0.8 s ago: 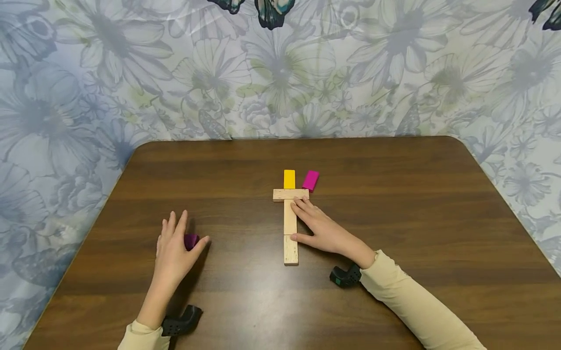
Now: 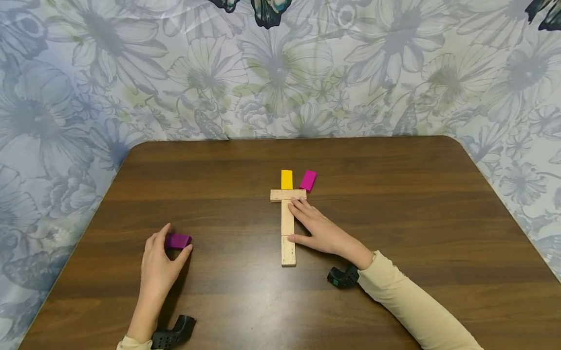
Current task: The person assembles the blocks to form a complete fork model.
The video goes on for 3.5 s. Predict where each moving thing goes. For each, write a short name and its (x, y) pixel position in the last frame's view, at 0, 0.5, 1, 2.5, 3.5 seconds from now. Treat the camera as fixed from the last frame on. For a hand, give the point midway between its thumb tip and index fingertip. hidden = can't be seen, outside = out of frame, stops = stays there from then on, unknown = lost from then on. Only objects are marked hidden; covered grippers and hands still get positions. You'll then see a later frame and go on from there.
purple rectangular block: (178, 240) (183, 229) (221, 197) (270, 178) hidden
left hand: (173, 236) (178, 226) (214, 196) (262, 177) unknown

